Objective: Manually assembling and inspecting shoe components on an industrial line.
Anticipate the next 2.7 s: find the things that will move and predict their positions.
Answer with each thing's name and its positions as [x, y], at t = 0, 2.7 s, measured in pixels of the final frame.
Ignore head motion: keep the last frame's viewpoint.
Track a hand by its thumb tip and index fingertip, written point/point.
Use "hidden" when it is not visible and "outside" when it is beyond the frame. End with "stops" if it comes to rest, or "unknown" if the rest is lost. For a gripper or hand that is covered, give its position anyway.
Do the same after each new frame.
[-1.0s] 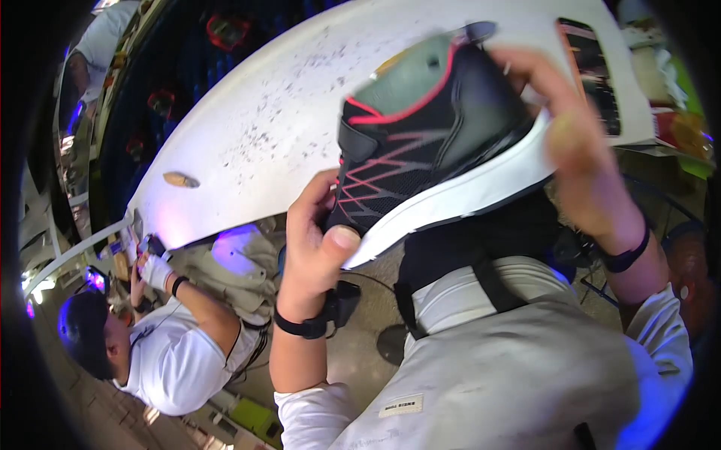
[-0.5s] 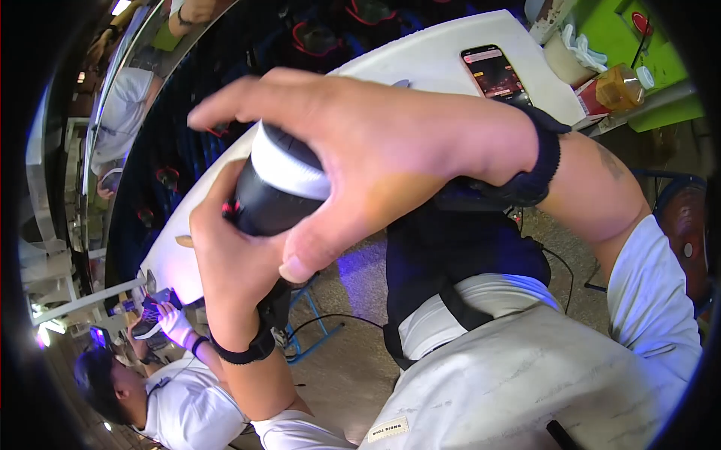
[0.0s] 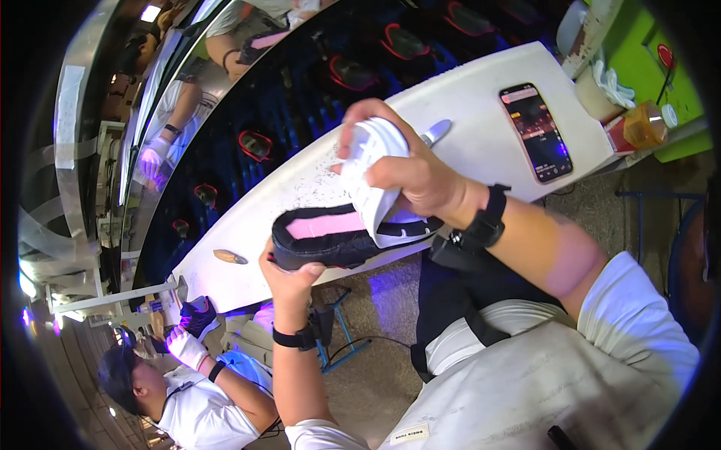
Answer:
left hand: [320, 261]/[297, 224] [419, 268]/[410, 245]

